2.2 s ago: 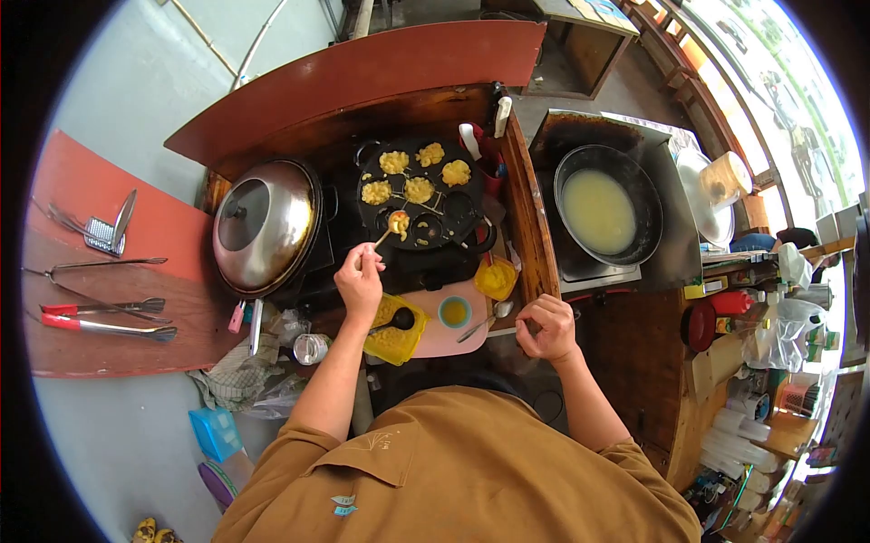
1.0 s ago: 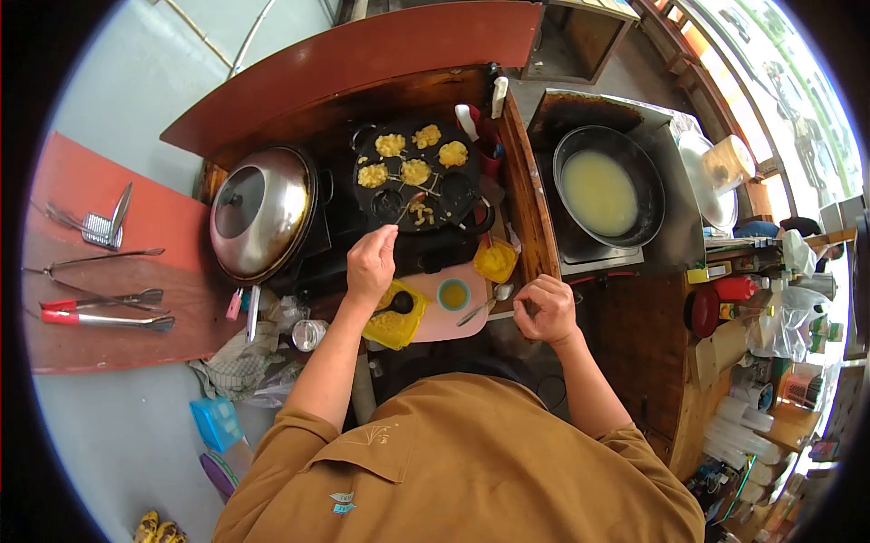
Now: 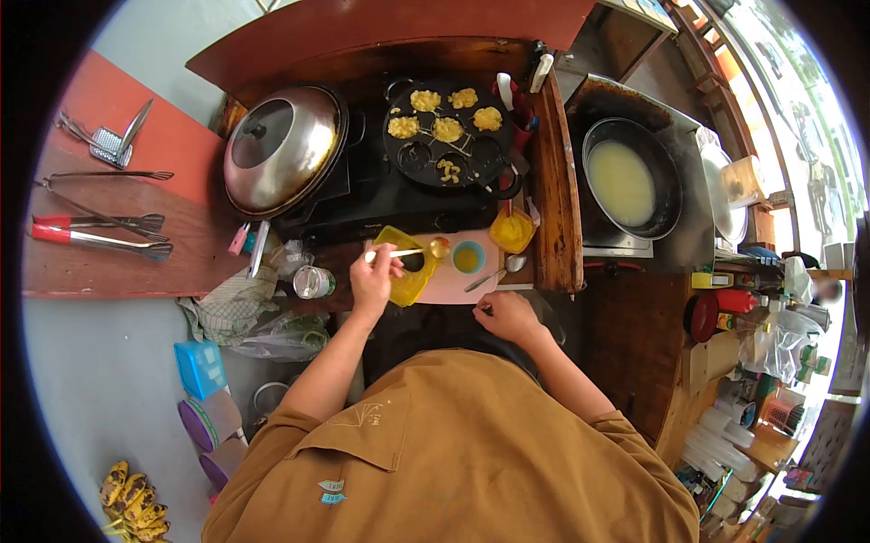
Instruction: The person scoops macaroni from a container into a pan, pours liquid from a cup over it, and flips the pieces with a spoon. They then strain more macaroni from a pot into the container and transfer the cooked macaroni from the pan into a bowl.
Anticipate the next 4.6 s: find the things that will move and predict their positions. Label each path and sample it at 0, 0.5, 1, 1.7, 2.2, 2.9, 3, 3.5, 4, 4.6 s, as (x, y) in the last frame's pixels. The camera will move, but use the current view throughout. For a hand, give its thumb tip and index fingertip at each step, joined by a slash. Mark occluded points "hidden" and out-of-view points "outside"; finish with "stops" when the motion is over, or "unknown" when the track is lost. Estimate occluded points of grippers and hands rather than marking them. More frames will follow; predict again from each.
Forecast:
long-handled golden spoon: (412, 251) (372, 194) (373, 193) (372, 204) stops
square yellow macaroni container: (405, 269) (405, 269) (396, 267) (398, 271) (394, 281) (408, 301) (401, 287) (603, 318) (690, 351) (698, 340)
small black ladle: (411, 263) (411, 263) (411, 263) (405, 266) (400, 269) (414, 295) (421, 283) (593, 320) (676, 355) (684, 343)
round metal mesh strainer: (272, 400) (272, 400) (272, 400) (272, 400) (268, 410) (307, 384) (310, 357) (513, 146) (626, 143) (629, 181)
left hand: (389, 246)/(397, 250) (348, 210)/(356, 209) (359, 237)/(346, 224) (329, 345)/(327, 341) (275, 422)/(278, 428) (298, 408)/(285, 395) (296, 384)/(279, 361) (480, 126)/(480, 112) (628, 143)/(624, 139) (626, 172)/(623, 161)
right hand: (478, 310)/(484, 308) (427, 313)/(433, 311) (414, 290)/(422, 294) (426, 286)/(425, 285) (421, 292)/(417, 282) (447, 306)/(437, 302) (448, 298)/(439, 296) (612, 347)/(603, 333) (681, 376)/(679, 365) (692, 362)/(688, 354)

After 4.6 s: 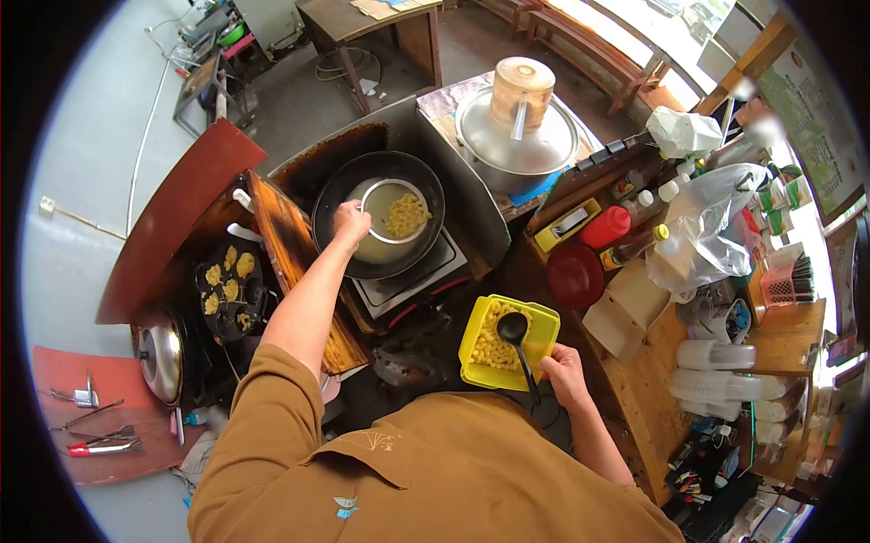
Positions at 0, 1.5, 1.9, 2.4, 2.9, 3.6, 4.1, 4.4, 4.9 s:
square yellow macaroni container: (508, 343) (453, 263) (430, 251) (431, 242) (452, 237) (444, 230) (428, 232) (409, 221) (408, 210)
small black ladle: (518, 345) (465, 276) (443, 262) (446, 257) (464, 252) (456, 246) (445, 244) (428, 227) (419, 218)
round metal mesh strainer: (394, 210) (371, 198) (352, 192) (340, 192) (363, 204) (355, 199) (344, 201) (351, 179) (382, 180)
left hand: (364, 216)/(363, 205) (340, 204)/(342, 195) (317, 202)/(318, 193) (313, 211)/(312, 202) (330, 216)/(330, 208) (329, 214)/(330, 204) (312, 209)/(312, 198) (314, 192)/(316, 170) (356, 210)/(367, 178)
right hand: (540, 361)/(529, 355) (482, 286)/(472, 280) (457, 272)/(452, 270) (458, 266)/(456, 265) (477, 260)/(473, 261) (458, 250)/(466, 257) (446, 246)/(462, 253) (428, 231)/(439, 238) (419, 223)/(431, 230)

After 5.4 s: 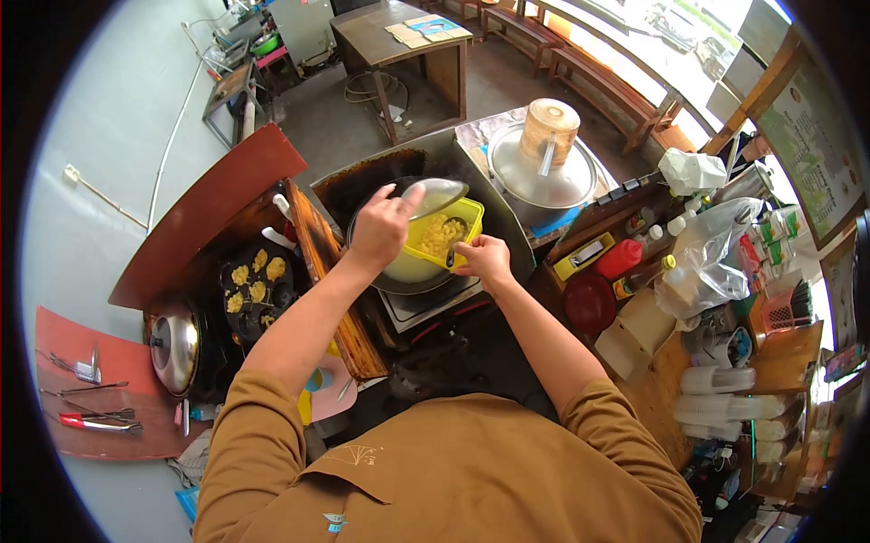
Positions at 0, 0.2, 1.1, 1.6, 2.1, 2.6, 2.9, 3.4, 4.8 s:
square yellow macaroni container: (443, 232) (453, 231) (504, 301) (509, 316) (510, 321) (511, 324) stops
small black ladle: (454, 240) (465, 240) (514, 310) (516, 324) (520, 330) (520, 332) stops
round metal mesh strainer: (434, 197) (377, 189) (431, 225) (383, 226) (433, 239) (394, 213) (385, 220) (435, 230) (394, 157)
left hand: (400, 209)/(415, 184) (353, 197)/(351, 176) (406, 229)/(405, 224) (366, 226)/(368, 211) (408, 238)/(409, 231) (370, 211)/(372, 206) (368, 220)/(369, 210) (411, 231)/(411, 223) (366, 180)/(368, 171)
right hand: (456, 245)/(465, 255) (469, 246)/(479, 254) (528, 322)/(533, 327) (529, 335)/(536, 341) (531, 341)/(536, 346) (533, 343)/(537, 348) stops

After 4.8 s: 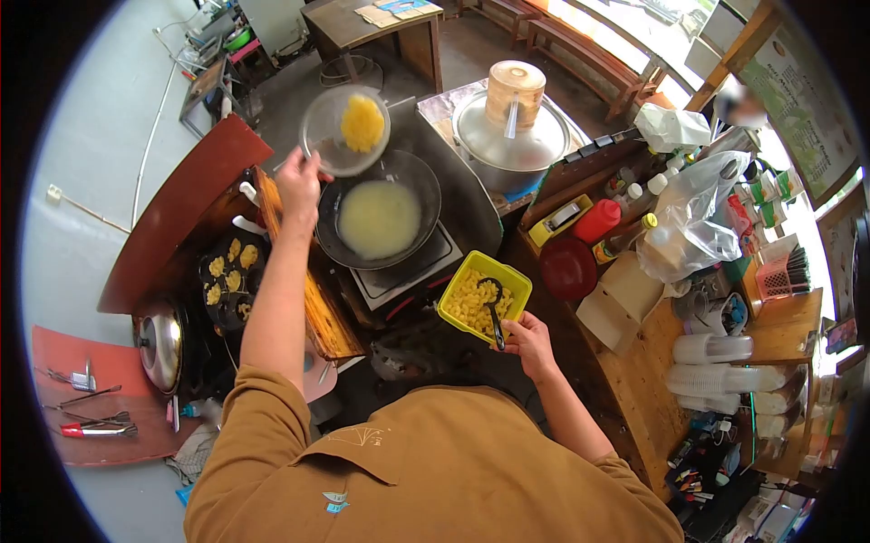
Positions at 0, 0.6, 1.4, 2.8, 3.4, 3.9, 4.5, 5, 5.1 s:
square yellow macaroni container: (484, 297) (469, 275) (438, 228) (463, 254) (477, 293) (490, 319) (469, 354) (475, 375) (477, 376)
small black ladle: (492, 307) (478, 284) (453, 238) (477, 264) (487, 302) (499, 330) (475, 369) (479, 390) (480, 392)
round metal mesh strainer: (345, 130) (331, 132) (350, 184) (375, 217) (355, 196) (390, 201) (389, 208) (387, 223) (384, 219)
left hand: (319, 156)/(321, 147) (304, 161)/(306, 154) (321, 193)/(323, 185) (353, 217)/(352, 202) (334, 200)/(335, 182) (369, 202)/(365, 188) (365, 201)/(369, 183) (368, 211)/(375, 194) (366, 211)/(375, 195)
right hand: (506, 319)/(507, 323) (491, 294)/(494, 299) (458, 241)/(467, 254) (489, 269)/(496, 279) (501, 315)/(505, 324) (509, 343)/(513, 351) (487, 381)/(488, 389) (488, 404)/(488, 409) (489, 406)/(488, 410)

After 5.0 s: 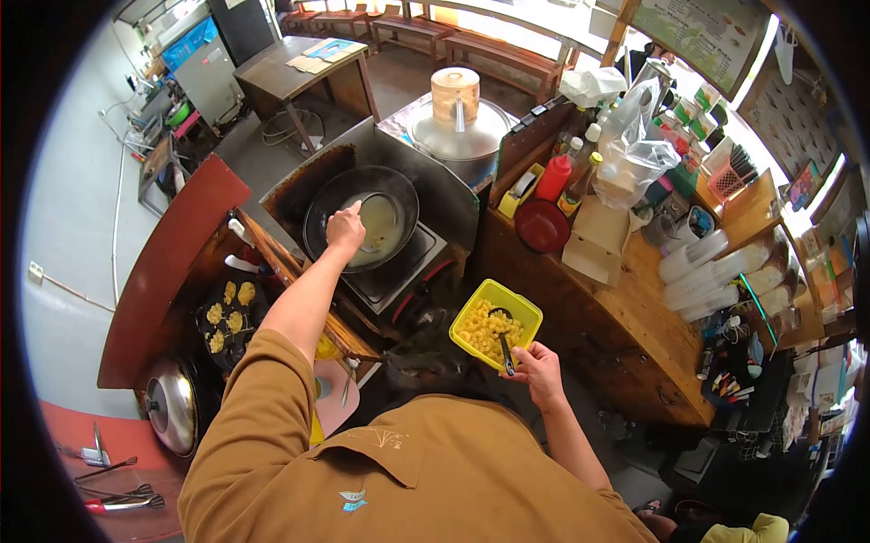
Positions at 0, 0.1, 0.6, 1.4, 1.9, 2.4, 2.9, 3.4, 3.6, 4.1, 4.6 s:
square yellow macaroni container: (495, 324) (497, 325) (491, 319) (485, 315) (482, 316) (488, 316) (482, 314) (473, 304) (460, 289) (439, 260) (436, 261)
small black ladle: (503, 338) (505, 339) (499, 332) (494, 328) (490, 328) (496, 327) (491, 326) (482, 316) (471, 301) (451, 272) (447, 269)
round metal mesh strainer: (375, 224) (371, 222) (367, 223) (374, 225) (369, 212) (349, 218) (380, 219) (382, 217) (383, 217) (383, 219) (403, 212)
left hand: (356, 217)/(359, 201) (354, 217)/(358, 203) (347, 220)/(350, 206) (353, 219)/(359, 202) (348, 211)/(359, 193) (327, 212)/(332, 199) (356, 217)/(357, 205) (361, 217)/(360, 201) (362, 216)/(362, 201) (361, 219)/(360, 201) (372, 219)/(376, 195)
right hand: (516, 348)/(517, 353) (517, 349)/(518, 355) (512, 342)/(514, 346) (507, 337)/(509, 343) (504, 337)/(506, 342) (510, 340)/(512, 345) (505, 336)/(508, 342) (495, 321)/(499, 329) (480, 306)/(486, 313) (455, 275)/(462, 284) (451, 271)/(458, 279)

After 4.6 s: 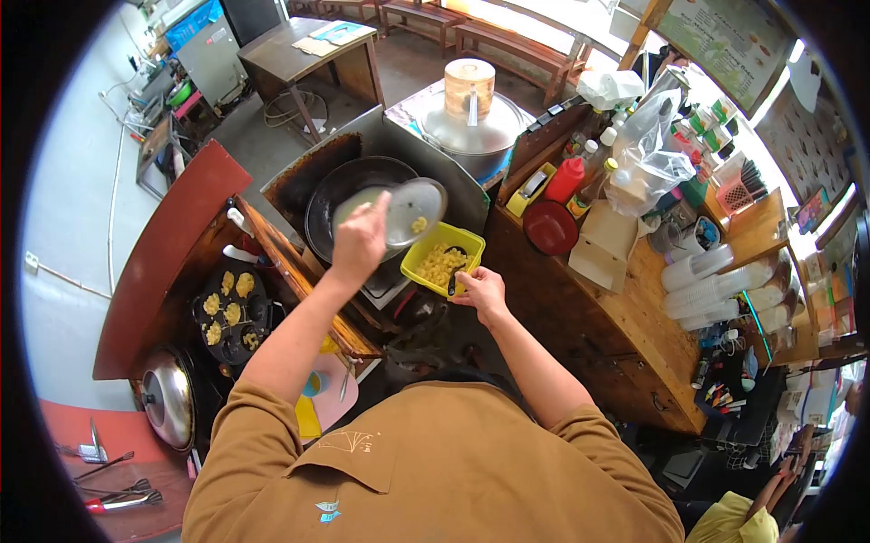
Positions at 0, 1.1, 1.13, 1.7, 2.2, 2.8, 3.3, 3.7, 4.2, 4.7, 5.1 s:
square yellow macaroni container: (443, 261) (444, 247) (444, 246) (452, 258) (459, 262) (450, 248) (453, 244) (454, 242) (463, 252) (464, 261) (467, 265)
small black ladle: (454, 270) (457, 254) (458, 253) (465, 266) (471, 271) (463, 257) (465, 254) (467, 251) (475, 260) (477, 269) (480, 273)
round metal mesh strainer: (413, 212) (431, 207) (428, 204) (362, 220) (385, 208) (393, 211) (438, 209) (334, 200) (387, 202) (344, 213) (378, 202)
left hand: (380, 218)/(385, 193) (401, 222)/(416, 196) (398, 217)/(411, 191) (339, 219)/(337, 204) (362, 207)/(362, 193) (370, 205)/(371, 191) (410, 215)/(423, 189) (324, 204)/(320, 188) (368, 208)/(364, 197) (328, 215)/(324, 200) (355, 207)/(354, 197)
right hand: (458, 272)/(465, 281) (461, 256)/(470, 267) (461, 255)/(469, 267) (471, 270)/(479, 279) (478, 276)/(485, 284) (468, 261)/(476, 271) (468, 255)/(476, 266) (472, 257)/(480, 266) (481, 266)/(488, 275) (483, 274)/(490, 283) (486, 278)/(493, 286)

